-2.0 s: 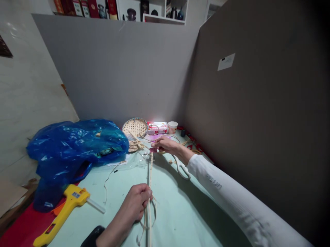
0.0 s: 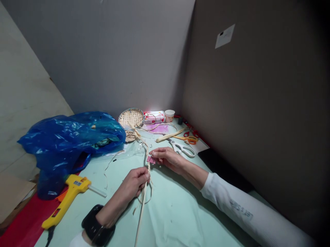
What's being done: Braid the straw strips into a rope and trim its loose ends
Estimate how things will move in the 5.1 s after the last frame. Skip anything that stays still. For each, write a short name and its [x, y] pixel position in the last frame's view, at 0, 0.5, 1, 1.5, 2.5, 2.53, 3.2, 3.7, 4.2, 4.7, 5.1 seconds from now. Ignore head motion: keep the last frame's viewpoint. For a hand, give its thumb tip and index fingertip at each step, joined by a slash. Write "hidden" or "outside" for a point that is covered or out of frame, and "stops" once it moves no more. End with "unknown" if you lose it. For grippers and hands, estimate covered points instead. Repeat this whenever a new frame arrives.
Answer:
braided straw strips: [148, 173] [148, 169] [150, 161] [150, 160] [152, 162] [152, 162] [156, 162] stops
pink binder clip: [152, 160] [150, 157] [148, 149] [150, 147] [155, 148] stops
left hand: [153, 173]/[148, 180] [153, 172]/[148, 179] [152, 155]/[152, 161] [153, 155]/[153, 160] [155, 160]/[151, 168] [155, 160]/[151, 169] [161, 170]/[161, 173] [162, 160]/[157, 163] [158, 157]/[156, 161] [159, 156]/[155, 161] [159, 158]/[153, 164]
right hand: [151, 155]/[149, 156] [149, 153]/[144, 153] [148, 145]/[148, 149] [150, 143]/[150, 146] [154, 158]/[155, 166] [154, 159]/[155, 166] [156, 159]/[153, 162] [158, 161]/[153, 165] [159, 159]/[157, 165] [158, 159]/[157, 166] [162, 159]/[160, 165]

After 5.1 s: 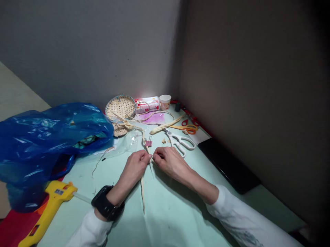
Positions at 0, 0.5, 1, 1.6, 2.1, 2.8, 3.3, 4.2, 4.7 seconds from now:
left hand: [153, 154]/[147, 162] [150, 154]/[147, 164] [151, 159]/[151, 164] [147, 159]/[146, 169] [149, 156]/[150, 161] [157, 157]/[151, 157] [155, 155]/[149, 162] [152, 156]/[149, 162] [154, 153]/[150, 161]
right hand: [156, 155]/[155, 161] [152, 166]/[151, 169] [151, 154]/[154, 164] [152, 157]/[152, 165] [152, 156]/[152, 162] [155, 158]/[150, 155] [162, 157]/[160, 162] [159, 162]/[163, 168] [164, 163]/[164, 168]

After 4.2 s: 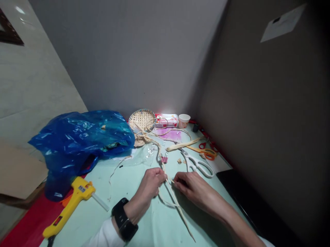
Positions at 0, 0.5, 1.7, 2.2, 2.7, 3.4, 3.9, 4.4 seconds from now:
wide straw strip: [183, 145] [183, 145] [184, 145] [193, 154] [199, 208] [188, 224] [160, 220] [169, 218]
left hand: [169, 175]/[165, 180] [172, 172]/[166, 180] [170, 175]/[165, 181] [170, 175]/[164, 180] [168, 176]/[169, 169] [175, 175]/[170, 184] [176, 180]/[166, 185] [176, 178]/[166, 185]
right hand: [176, 183]/[179, 191] [180, 186]/[179, 191] [178, 146]/[179, 143] [185, 145]/[185, 147] [182, 181]/[184, 177] [174, 189]/[176, 190] [173, 173]/[171, 177] [174, 175]/[173, 177]

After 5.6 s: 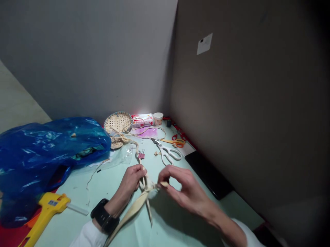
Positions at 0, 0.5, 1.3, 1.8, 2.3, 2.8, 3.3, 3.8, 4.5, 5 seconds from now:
braided straw strips: [143, 176] [142, 172] stops
wide straw strip: [134, 208] [145, 192] [155, 210] [175, 201] [181, 200] [169, 202] [169, 202] [174, 197] [156, 203] [151, 203]
thin straw offcut: [163, 185] [175, 167] [188, 148] [192, 153] stops
left hand: [149, 169]/[143, 176] [148, 169]/[143, 175] [149, 167]/[144, 176] [148, 166]/[144, 173] [144, 169]/[145, 170] [143, 168]/[141, 160] [146, 165]/[140, 172] stops

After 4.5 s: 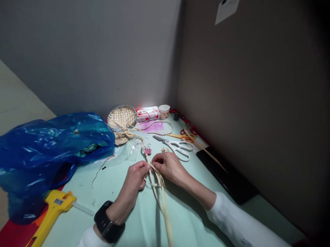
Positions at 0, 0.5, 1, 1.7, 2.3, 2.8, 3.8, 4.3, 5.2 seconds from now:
wide straw strip: [165, 206] [159, 206] [183, 206] [186, 224] [187, 209] [156, 191] [151, 218] [145, 220] outside
left hand: [153, 164]/[149, 171] [154, 164]/[148, 172] [154, 164]/[151, 169] [152, 164]/[148, 170] [153, 163]/[150, 169] [153, 165]/[152, 172] [153, 166]/[150, 166] [149, 168]/[147, 165] [159, 187]/[164, 190]
right hand: [155, 164]/[151, 167] [153, 166]/[152, 170] [157, 167]/[151, 171] [156, 172]/[152, 174] [155, 169]/[155, 175] [154, 174]/[151, 174] [148, 168]/[150, 175] [150, 168]/[149, 175] [152, 168]/[149, 175]

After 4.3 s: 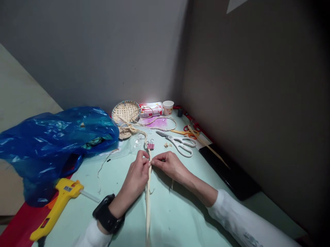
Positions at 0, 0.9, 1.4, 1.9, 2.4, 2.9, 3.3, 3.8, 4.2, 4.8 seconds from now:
wide straw strip: [148, 209] [150, 234] [154, 205] [154, 206] [158, 205] [156, 212] [140, 214] [132, 232] [153, 241] [185, 198]
left hand: [152, 162]/[150, 159] [162, 180]/[166, 183] [160, 161]/[157, 167] [158, 161]/[154, 168] [156, 161]/[151, 170] [156, 165]/[152, 170] [154, 167]/[151, 175] [152, 168]/[152, 178] [163, 181]/[163, 183] [161, 163]/[157, 169]
right hand: [153, 162]/[152, 169] [155, 161]/[152, 168] [156, 161]/[152, 168] [160, 163]/[157, 170] [160, 176]/[156, 178] [160, 158]/[158, 157] [154, 163]/[155, 172] [155, 163]/[154, 172] [155, 162]/[153, 168] [157, 163]/[152, 169]

